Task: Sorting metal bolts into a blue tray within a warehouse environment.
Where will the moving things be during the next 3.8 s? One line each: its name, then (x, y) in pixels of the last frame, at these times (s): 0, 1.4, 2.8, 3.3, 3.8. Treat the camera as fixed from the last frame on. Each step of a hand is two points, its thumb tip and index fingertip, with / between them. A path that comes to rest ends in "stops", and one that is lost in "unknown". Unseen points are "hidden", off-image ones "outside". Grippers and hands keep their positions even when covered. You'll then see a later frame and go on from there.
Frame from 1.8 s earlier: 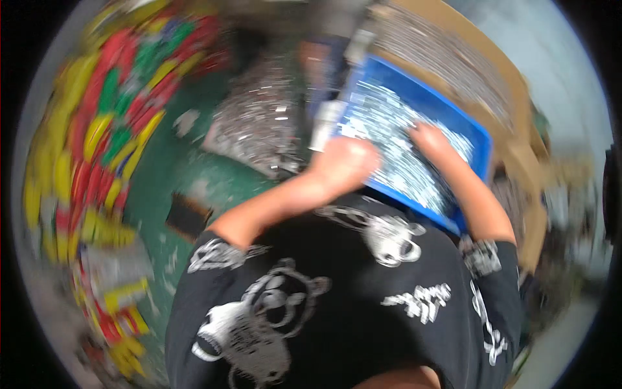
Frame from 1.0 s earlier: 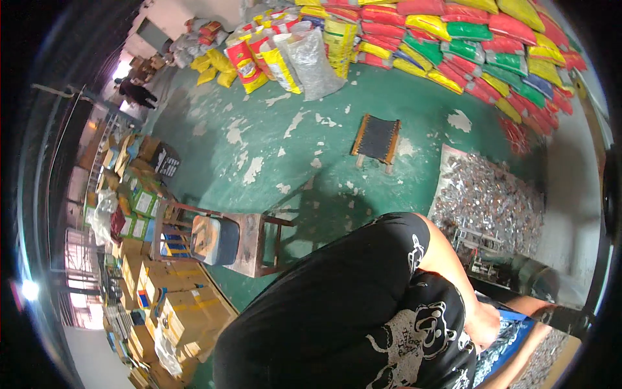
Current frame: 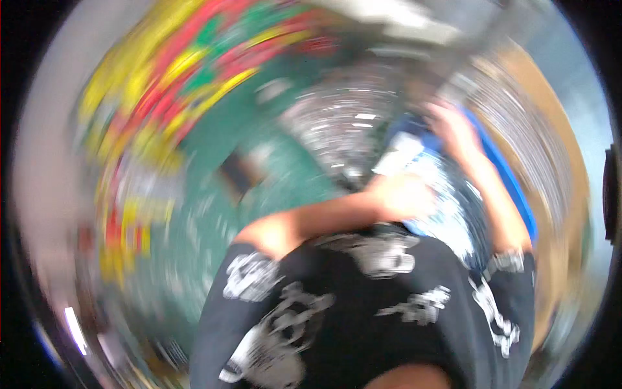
smartphone with red case: hidden (528, 289) (518, 314) stops
left hand: (422, 213)/(427, 206) (425, 175)/(407, 173) (422, 176)/(406, 173) (427, 177)/(414, 173) (436, 204)/(425, 198)
right hand: (434, 124)/(427, 109) (524, 261)/(533, 277) (503, 286)/(503, 283) (503, 350)/(503, 340) (446, 334)/(456, 333)

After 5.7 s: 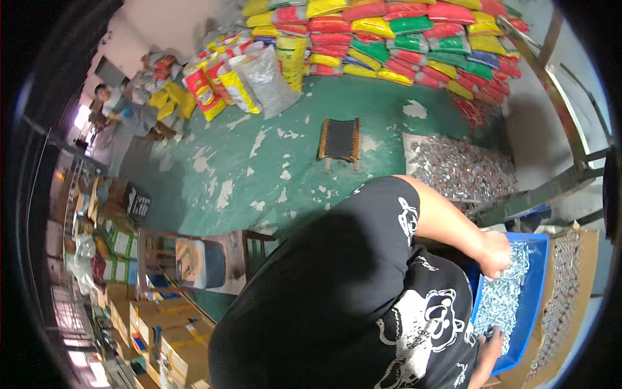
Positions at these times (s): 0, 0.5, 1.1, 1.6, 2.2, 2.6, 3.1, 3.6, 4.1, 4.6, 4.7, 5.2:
handful of metal cylinders and bolts: hidden hidden hidden hidden hidden hidden hidden hidden outside (508, 363) (519, 349) (567, 263)
left hand: (494, 272)/(492, 266) (493, 276)/(492, 267) (495, 276)/(487, 268) (494, 277)/(485, 271) (494, 278)/(486, 271) (497, 256)/(491, 252) (515, 244)/(518, 241) (536, 219)/(515, 245) (495, 266)/(487, 259) (490, 278)/(484, 271) stops
right hand: (482, 343)/(493, 329) (481, 337)/(488, 328) (507, 333)/(506, 330) (514, 292)/(510, 295) (548, 233)/(551, 230) outside (407, 381)/(413, 382) outside outside (567, 303)/(566, 307) (566, 299)/(566, 303) (565, 252)/(570, 249)

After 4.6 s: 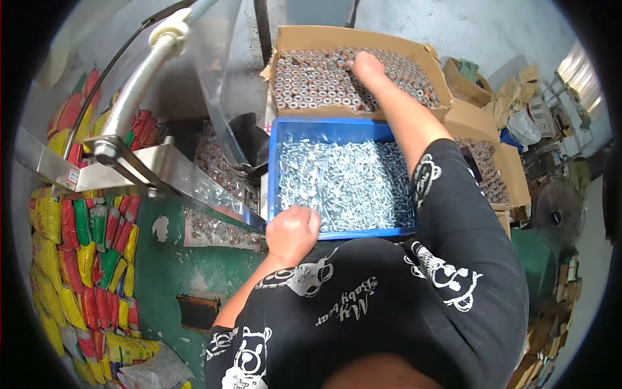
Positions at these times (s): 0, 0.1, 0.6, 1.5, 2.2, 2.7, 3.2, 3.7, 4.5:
handful of metal cylinders and bolts: (412, 137) (398, 129) (303, 86) hidden (373, 149) (345, 145) (312, 141) (275, 138) hidden
left hand: (314, 212)/(307, 222) (315, 213)/(307, 222) (314, 213)/(309, 223) (302, 206)/(292, 215) (305, 206)/(298, 214) (321, 215)/(317, 218) (327, 214)/(322, 219) (323, 217)/(313, 223) (292, 202)/(281, 203)
right hand: (350, 64)/(355, 62) (346, 64)/(350, 62) (290, 92)/(288, 82) (372, 171)/(370, 168) (360, 138)/(358, 142) (349, 153)/(353, 150) (351, 152)/(355, 147) (272, 123)/(274, 121) (452, 238)/(454, 231)

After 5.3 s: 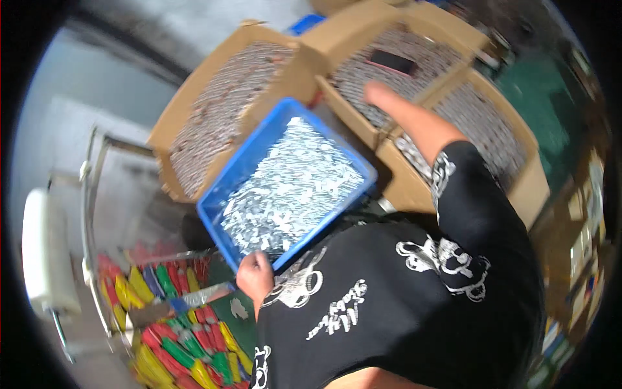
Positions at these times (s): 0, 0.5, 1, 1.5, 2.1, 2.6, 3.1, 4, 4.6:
handful of metal cylinders and bolts: hidden hidden hidden (187, 150) (300, 175) (290, 171) (280, 166) hidden hidden
left hand: (258, 252)/(258, 256) (265, 249)/(266, 256) (271, 248)/(273, 256) (271, 248)/(273, 256) (261, 250)/(264, 255) (259, 249)/(259, 253) (261, 249)/(263, 254) (274, 247)/(277, 253) (260, 247)/(258, 249)
right hand: (368, 97)/(369, 91) (377, 104)/(383, 95) (209, 101)/(200, 96) (190, 160)/(186, 151) (308, 183)/(285, 177) (303, 175)/(299, 173) (267, 170)/(272, 172) (194, 217)/(194, 211) (419, 116)/(414, 106)

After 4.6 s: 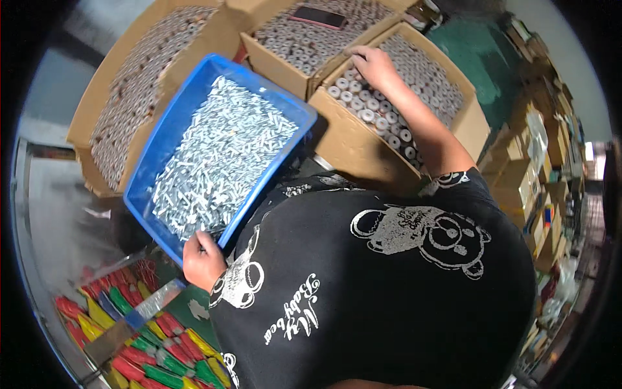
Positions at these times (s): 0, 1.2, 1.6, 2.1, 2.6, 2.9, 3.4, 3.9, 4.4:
handful of metal cylinders and bolts: hidden hidden hidden (123, 79) (156, 101) (176, 114) (221, 143) (208, 136) (194, 128)
left hand: (199, 230)/(198, 234) (198, 232)/(200, 240) (204, 230)/(208, 241) (211, 227)/(216, 236) (218, 230)/(218, 240) (214, 225)/(219, 236) (204, 231)/(210, 237) stops
right hand: (354, 62)/(347, 53) (304, 51)/(305, 52) (306, 58)/(308, 55) (124, 80)/(125, 74) (122, 86)/(126, 82) (97, 170)/(99, 156) (223, 151)/(213, 148) (225, 153)/(230, 150) (175, 129)/(179, 136)

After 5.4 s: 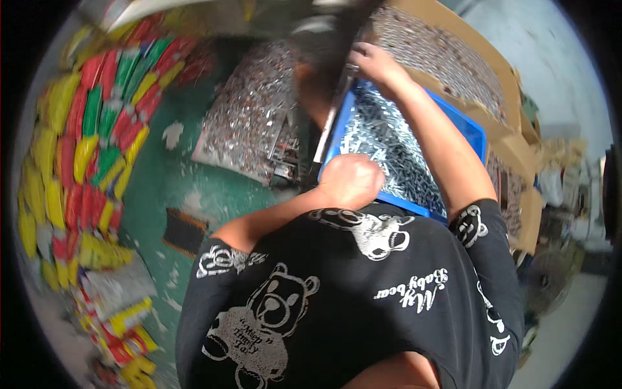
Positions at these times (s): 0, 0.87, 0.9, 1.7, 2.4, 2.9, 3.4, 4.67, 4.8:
left hand: (378, 176)/(368, 181) (355, 154)/(340, 152) (355, 153)/(340, 152) (350, 154)/(334, 155) (347, 155)/(333, 153) (364, 162)/(350, 169) (373, 172)/(360, 176) (365, 161)/(352, 166) (366, 162)/(352, 166)
right hand: (342, 51)/(343, 52) (454, 246)/(455, 244) (453, 247)/(453, 245) (453, 251)/(454, 244) (469, 187)/(468, 185) (479, 190)/(478, 193) (439, 45)/(435, 38) (424, 200)/(420, 186) (422, 205)/(420, 192)

